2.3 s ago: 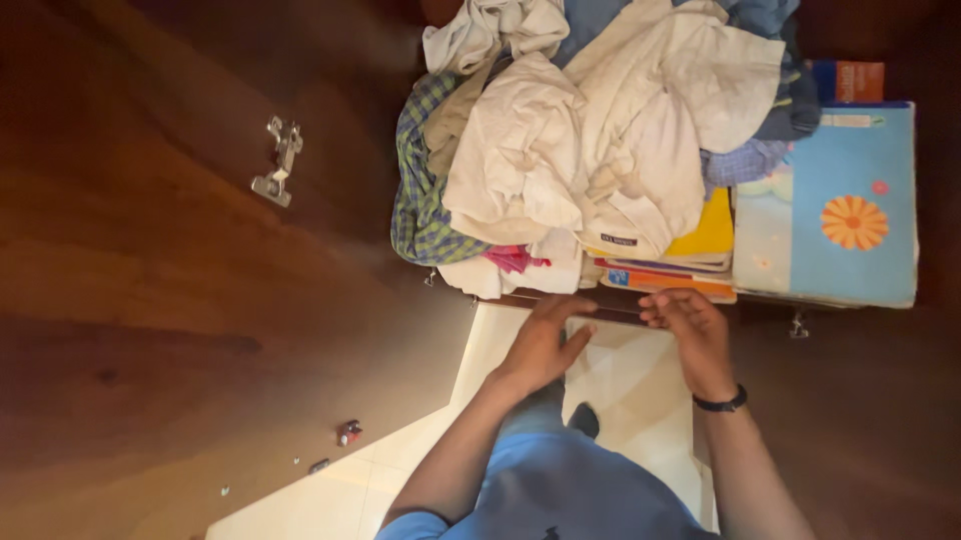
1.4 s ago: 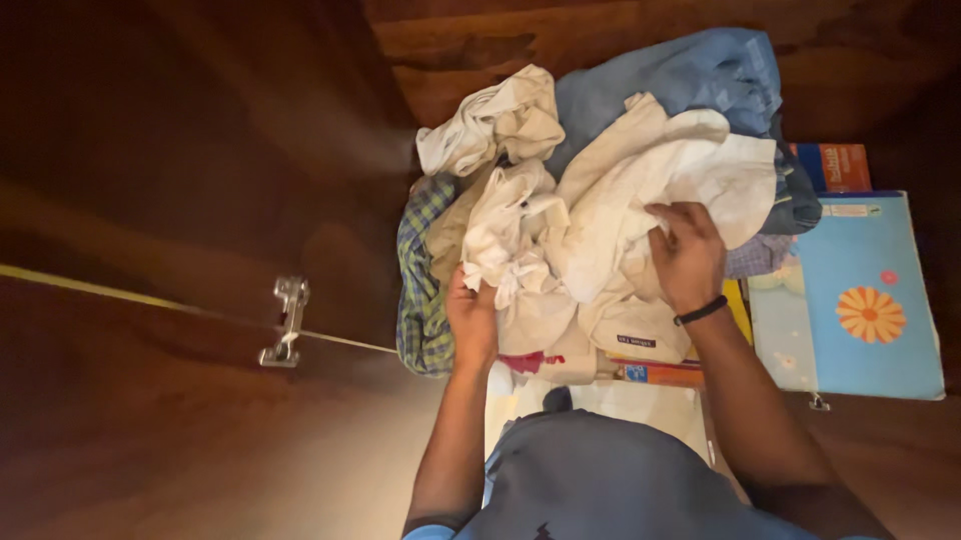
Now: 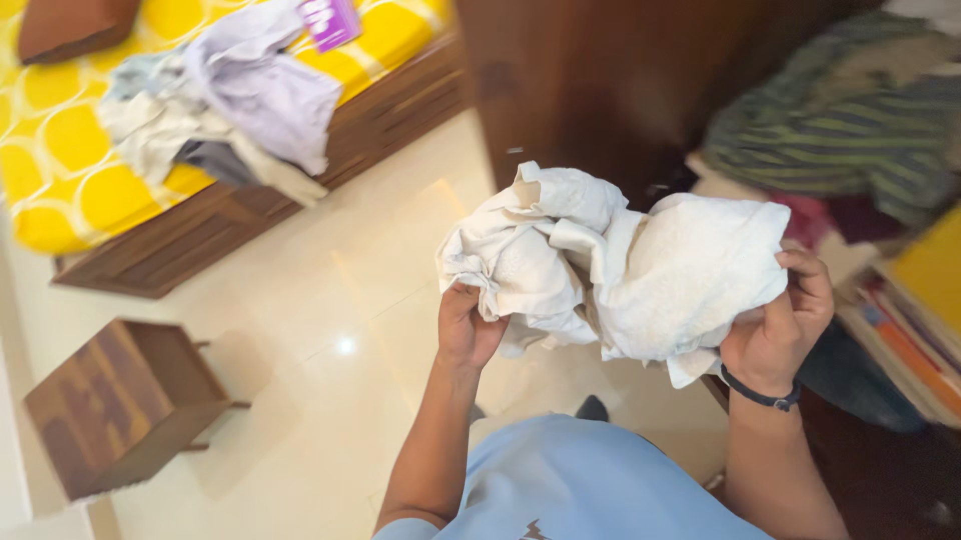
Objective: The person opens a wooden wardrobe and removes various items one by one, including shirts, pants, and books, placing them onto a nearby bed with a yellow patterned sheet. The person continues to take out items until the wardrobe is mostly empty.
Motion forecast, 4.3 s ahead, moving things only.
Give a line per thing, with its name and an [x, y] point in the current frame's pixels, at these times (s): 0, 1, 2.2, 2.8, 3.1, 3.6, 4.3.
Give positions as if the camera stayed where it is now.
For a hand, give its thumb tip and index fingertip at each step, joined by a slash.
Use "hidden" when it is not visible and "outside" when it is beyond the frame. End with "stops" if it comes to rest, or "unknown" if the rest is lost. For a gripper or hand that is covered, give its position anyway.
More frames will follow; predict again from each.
off-white crumpled clothing: [608, 270] [388, 273] [179, 126] [179, 142] stops
left hand: [483, 287]/[492, 262] [300, 287]/[303, 279] [109, 104]/[89, 92] [262, 193]/[274, 185] [278, 182]/[295, 174] [313, 321]/[342, 322] [475, 389]/[496, 385]
right hand: [765, 269]/[775, 266] [365, 226]/[351, 219] [138, 90]/[129, 79] [257, 152]/[279, 149] [274, 183]/[296, 180] [339, 309]/[357, 303] [496, 377]/[510, 371]

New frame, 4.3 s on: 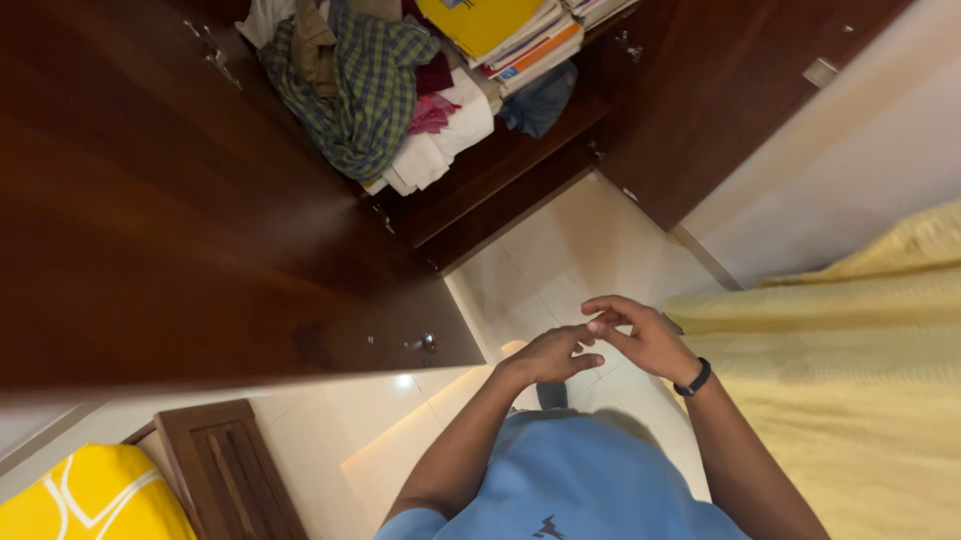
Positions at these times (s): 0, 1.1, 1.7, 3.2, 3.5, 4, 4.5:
green plaid shirt: [360, 93] [360, 93] outside [463, 330] [462, 434] [463, 486] outside
left hand: [603, 361]/[598, 337] [461, 82]/[422, 69] [392, 65]/[376, 64] [424, 367]/[413, 351] [466, 478]/[457, 456] [508, 470]/[504, 457] outside
right hand: [593, 328]/[585, 311] [534, 78]/[525, 77] [516, 51]/[506, 52] [458, 243]/[445, 253] [464, 322]/[455, 324] [483, 407]/[471, 403] outside

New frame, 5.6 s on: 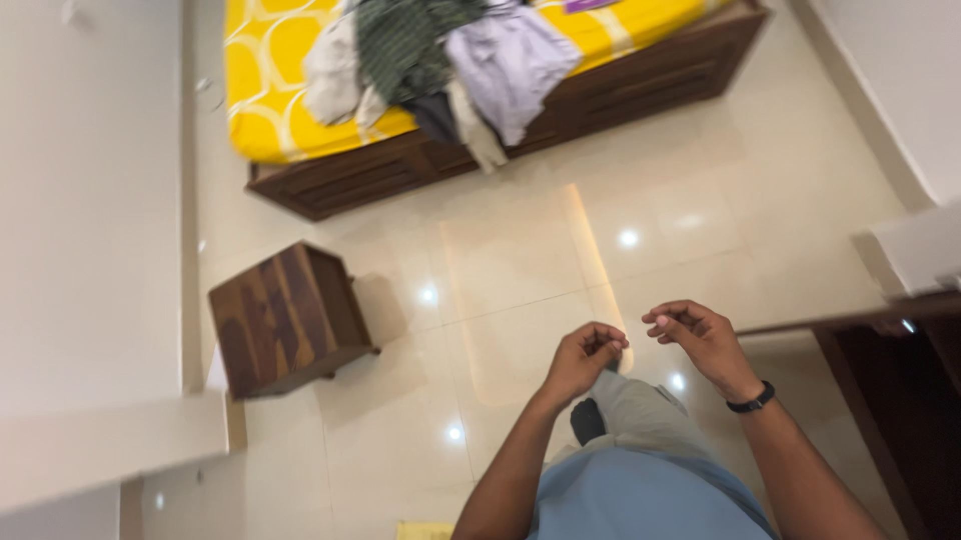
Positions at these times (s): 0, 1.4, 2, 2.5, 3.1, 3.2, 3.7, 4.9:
yellow book: outside outside outside outside [928, 416] [862, 442] [724, 362] [627, 178]
left hand: [617, 343]/[621, 340] outside outside outside outside/[954, 406] [925, 416]/[897, 389] [738, 346]/[712, 325] [603, 135]/[594, 134]
right hand: [663, 318]/[653, 313] outside outside outside outside outside [890, 409]/[846, 390] [672, 137]/[664, 146]

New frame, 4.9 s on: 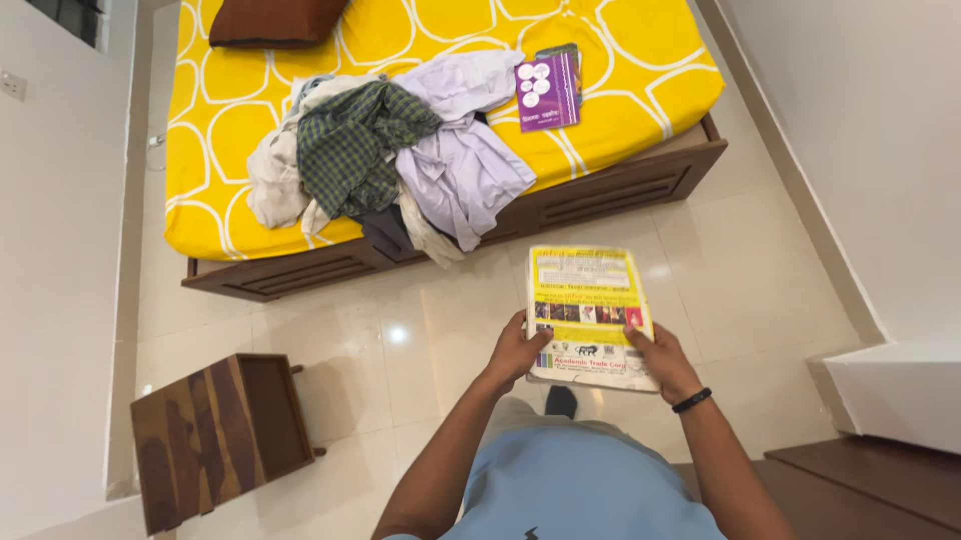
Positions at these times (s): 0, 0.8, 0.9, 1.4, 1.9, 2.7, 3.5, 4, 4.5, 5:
yellow book: [589, 316] [615, 132] [616, 90] [584, 79] stops
left hand: [549, 331]/[541, 316] [566, 97]/[561, 78] [566, 65]/[561, 49] [560, 200]/[556, 195] [580, 220]/[581, 211] [485, 425]/[490, 407] outside outside outside outside
right hand: [628, 330]/[620, 329] [654, 107]/[662, 95] [653, 68]/[664, 52] [610, 189]/[612, 190] [611, 208]/[605, 204] [522, 398]/[517, 386] outside outside outside outside

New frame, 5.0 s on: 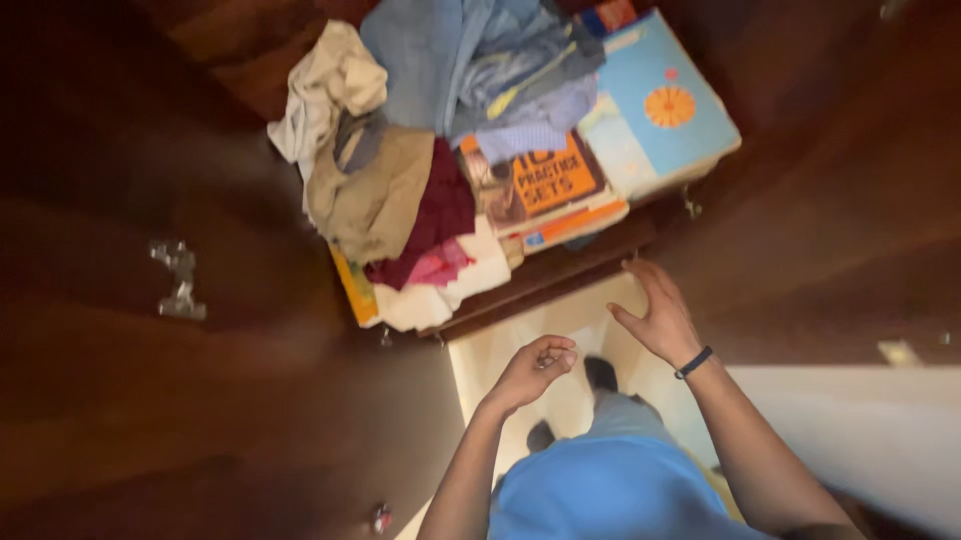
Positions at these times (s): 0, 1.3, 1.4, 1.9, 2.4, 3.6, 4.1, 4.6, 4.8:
light blue notebook with orange flower: [655, 105] [646, 233] [609, 263] [458, 482] outside outside [178, 529] [116, 500] [120, 516]
left hand: [573, 360]/[574, 349] [601, 283]/[583, 258] [574, 316]/[555, 288] outside/[421, 529] outside outside outside outside outside
right hand: [614, 307]/[628, 264] [631, 343]/[619, 279] [613, 381]/[591, 313] [481, 527]/[469, 502] outside outside outside/[123, 535] [87, 515]/[71, 499] [102, 510]/[103, 497]

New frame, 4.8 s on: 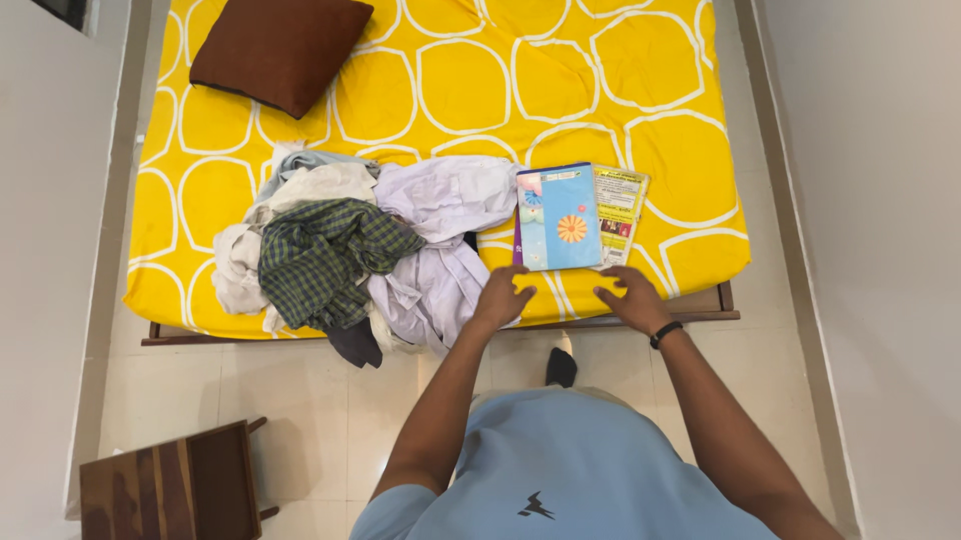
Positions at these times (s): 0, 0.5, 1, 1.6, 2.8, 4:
left hand: [532, 289]/[523, 270] [558, 310]/[557, 293] [518, 387]/[527, 371] outside outside outside
right hand: [597, 293]/[605, 276] [591, 310]/[591, 297] [545, 396]/[549, 377] outside outside outside

